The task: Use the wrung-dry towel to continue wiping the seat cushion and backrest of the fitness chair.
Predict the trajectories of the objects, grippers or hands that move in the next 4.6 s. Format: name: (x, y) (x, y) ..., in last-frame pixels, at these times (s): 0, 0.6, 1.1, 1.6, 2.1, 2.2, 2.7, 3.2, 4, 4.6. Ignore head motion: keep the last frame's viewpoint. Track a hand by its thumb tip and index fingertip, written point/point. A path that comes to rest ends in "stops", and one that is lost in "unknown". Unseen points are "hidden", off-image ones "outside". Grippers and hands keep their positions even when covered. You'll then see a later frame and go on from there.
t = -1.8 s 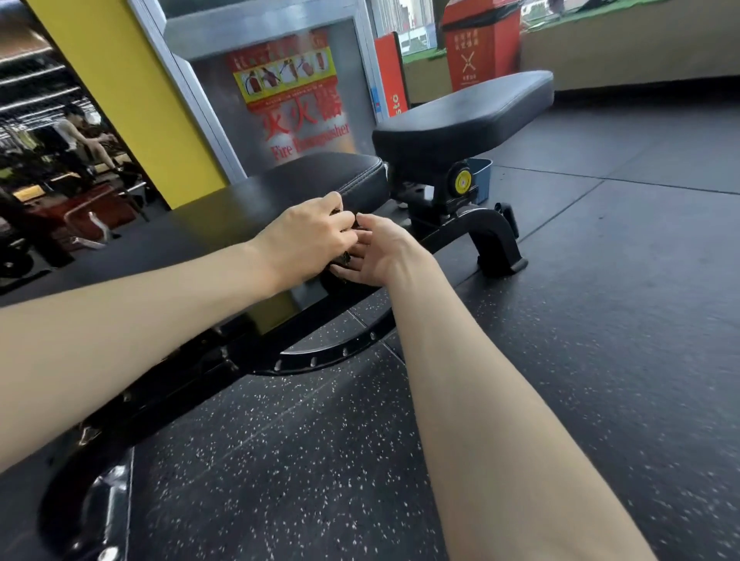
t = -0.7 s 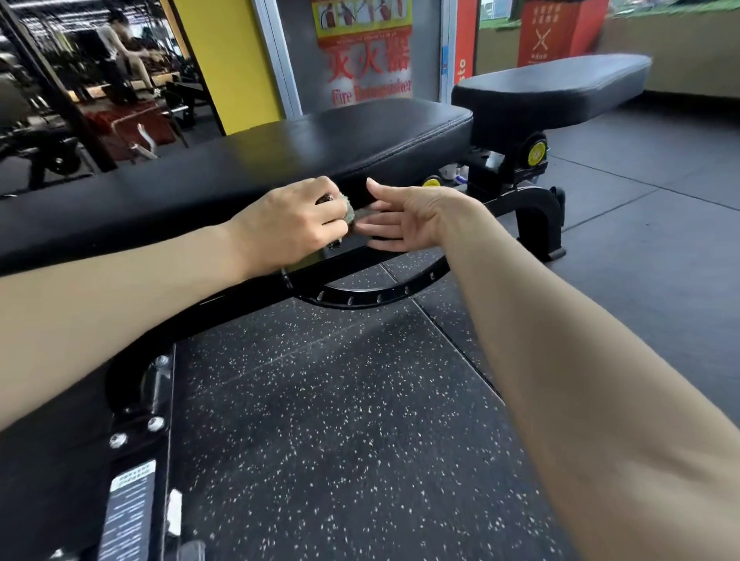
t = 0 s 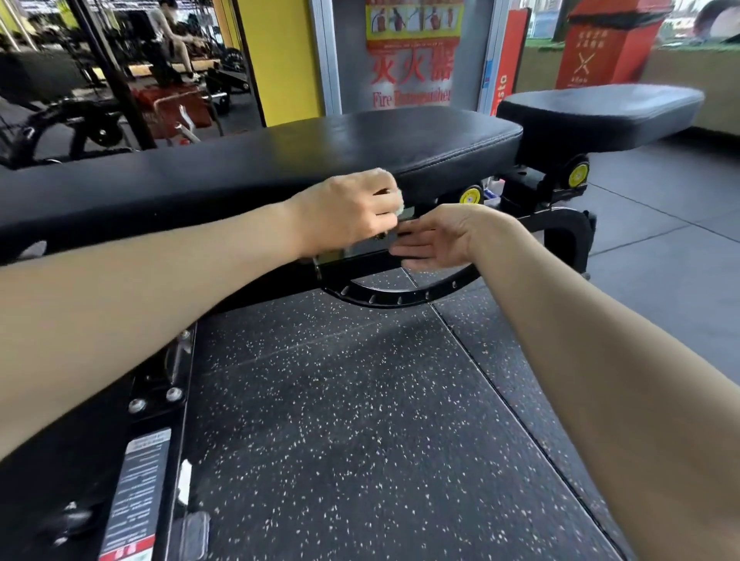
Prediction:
green towel: (399, 206) (356, 204) (181, 238) (178, 222) (176, 205) (148, 222) (111, 234) hidden hidden (51, 251)
left hand: (383, 207)/(377, 221) (348, 215)/(341, 231) (164, 239)/(172, 252) (148, 232)/(165, 237) (152, 218)/(176, 220) (122, 232)/(141, 248) (79, 242)/(114, 268) (112, 253)/(125, 269) (62, 252)/(75, 269) (20, 254)/(44, 268)
right hand: (405, 235)/(396, 236) (361, 245)/(349, 242) (301, 232)/(309, 247) (256, 229)/(233, 175) (243, 236)/(232, 177) (238, 237)/(227, 181) (243, 234)/(228, 181) (251, 239)/(236, 185) (178, 258)/(128, 183) (136, 258)/(96, 186)

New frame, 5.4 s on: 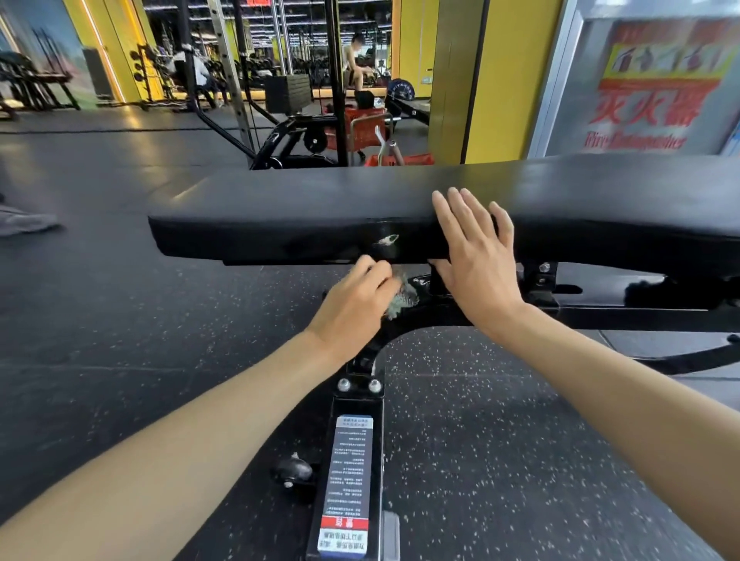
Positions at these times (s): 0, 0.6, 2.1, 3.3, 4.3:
green towel: (401, 297) (378, 239) (408, 259) (330, 243) (454, 303)
left hand: (370, 285)/(391, 275) (371, 270)/(366, 226) (393, 286)/(402, 262) (332, 277)/(320, 241) (460, 296)/(453, 294)
right hand: (449, 256)/(446, 194) (435, 258)/(439, 199) (440, 255)/(447, 200) (463, 254)/(448, 197) (470, 302)/(472, 304)

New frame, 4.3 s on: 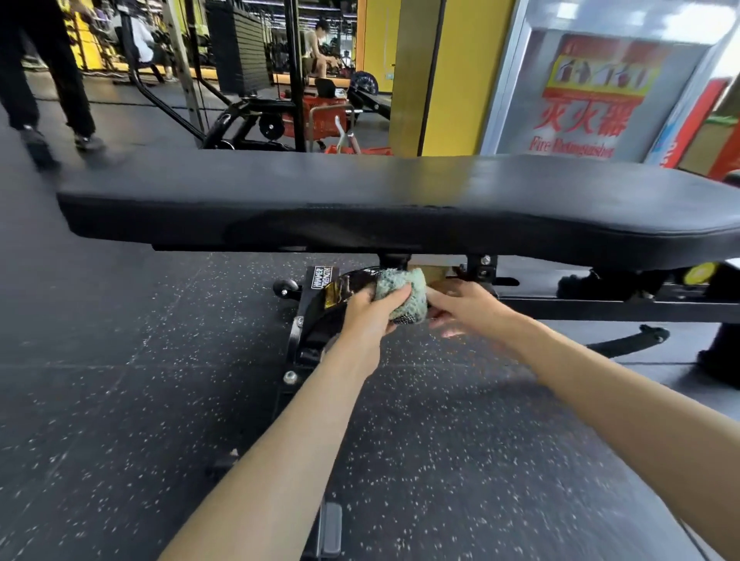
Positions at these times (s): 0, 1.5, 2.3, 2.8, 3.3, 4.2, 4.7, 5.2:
green towel: (404, 294) (447, 337) (436, 327) (374, 314) (331, 289) (335, 222) (328, 228) (357, 217)
left hand: (410, 287)/(403, 286) (425, 336)/(437, 319) (430, 333)/(434, 309) (387, 318)/(370, 304) (323, 291)/(313, 284) (336, 257)/(332, 223) (328, 267)/(320, 230) (353, 256)/(352, 217)
right hand: (419, 293)/(422, 296) (454, 338)/(437, 319) (431, 317)/(428, 312) (377, 303)/(375, 298) (382, 290)/(384, 285) (449, 263)/(478, 199) (455, 264)/(476, 199) (463, 262)/(477, 197)

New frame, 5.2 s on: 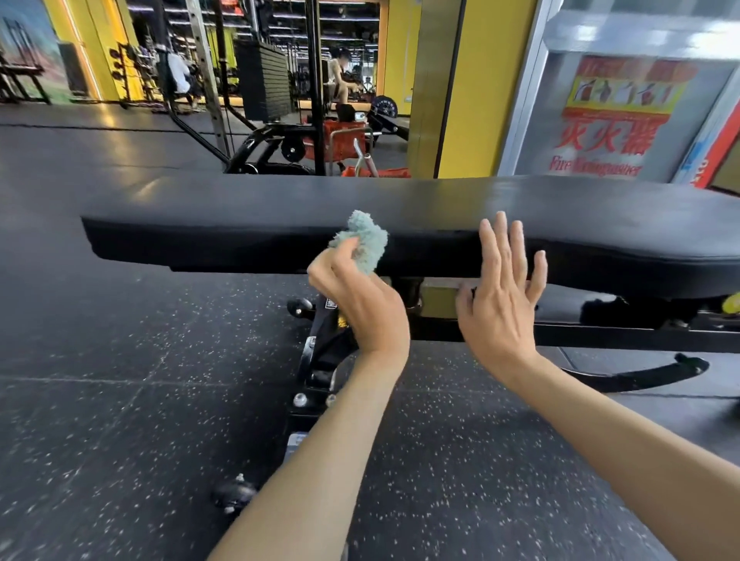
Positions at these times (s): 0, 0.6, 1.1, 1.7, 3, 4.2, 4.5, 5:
green towel: (364, 241) (412, 231) (480, 252) (264, 264) (108, 229) (146, 260) (247, 245) (381, 248)
left hand: (361, 280)/(359, 242) (398, 265)/(402, 226) (472, 273)/(478, 272) (249, 296)/(259, 262) (115, 263)/(106, 232) (161, 294)/(138, 262) (246, 281)/(237, 248) (384, 285)/(375, 249)
right hand: (476, 286)/(489, 220) (507, 291)/(518, 217) (507, 278)/(517, 212) (394, 275)/(392, 201) (322, 272)/(288, 205) (311, 271)/(295, 214) (366, 264)/(332, 214) (503, 268)/(505, 214)

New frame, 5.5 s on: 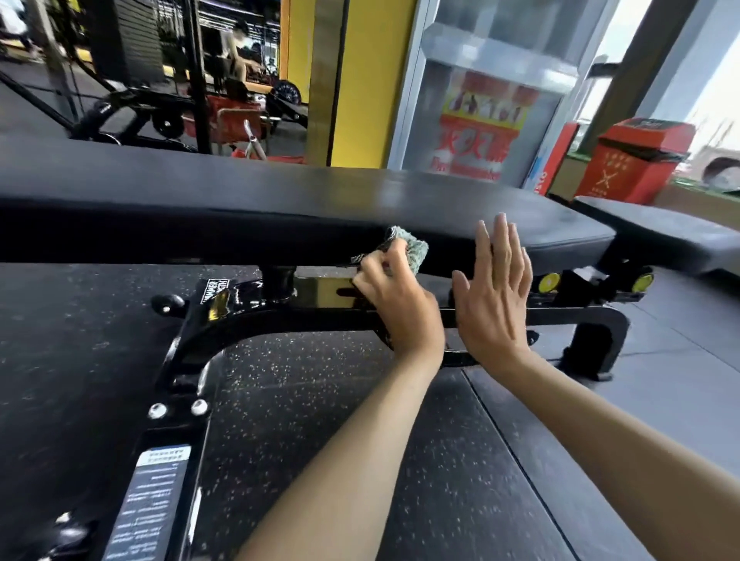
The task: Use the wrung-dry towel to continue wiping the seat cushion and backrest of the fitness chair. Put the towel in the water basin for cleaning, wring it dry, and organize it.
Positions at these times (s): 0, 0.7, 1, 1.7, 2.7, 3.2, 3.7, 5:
green towel: (406, 250) (532, 247) (592, 229) (658, 234) (580, 275) (517, 275) (443, 164) outside
left hand: (395, 291)/(401, 243) (521, 270)/(516, 282) (588, 266)/(563, 278) (634, 208)/(682, 206) (576, 271)/(574, 276) (492, 271)/(475, 287) (422, 168)/(426, 144) outside
right hand: (461, 268)/(486, 222) (550, 286)/(525, 282) (575, 286)/(555, 277) (635, 308)/(589, 294) (590, 294)/(561, 288) (531, 304)/(509, 306) (480, 257)/(474, 304) outside

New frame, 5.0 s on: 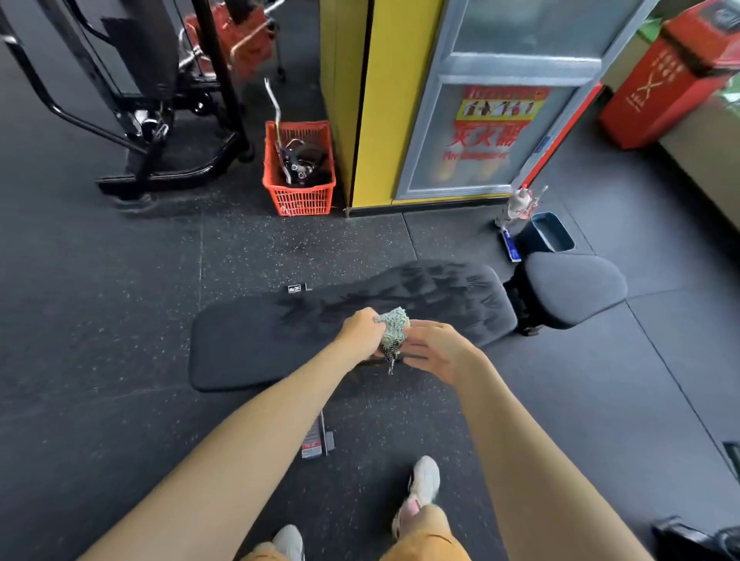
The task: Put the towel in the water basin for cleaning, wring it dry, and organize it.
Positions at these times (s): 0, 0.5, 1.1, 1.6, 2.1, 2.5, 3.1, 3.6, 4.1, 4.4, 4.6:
green towel: (393, 330) (516, 239) (636, 183) outside outside outside outside (654, 155) (604, 208) (577, 223) (558, 228)
left hand: (378, 323)/(380, 326) (501, 232)/(504, 231) (620, 181)/(639, 173) outside outside outside (739, 103)/outside (640, 146)/(637, 146) (596, 208)/(588, 208) (568, 228)/(564, 227) (557, 236)/(554, 237)
right hand: (401, 332)/(398, 328) (531, 229)/(519, 241) (653, 166)/(618, 179) outside outside outside (739, 121)/outside (655, 158)/(649, 159) (606, 203)/(604, 205) (577, 217)/(573, 217) (562, 219)/(550, 217)

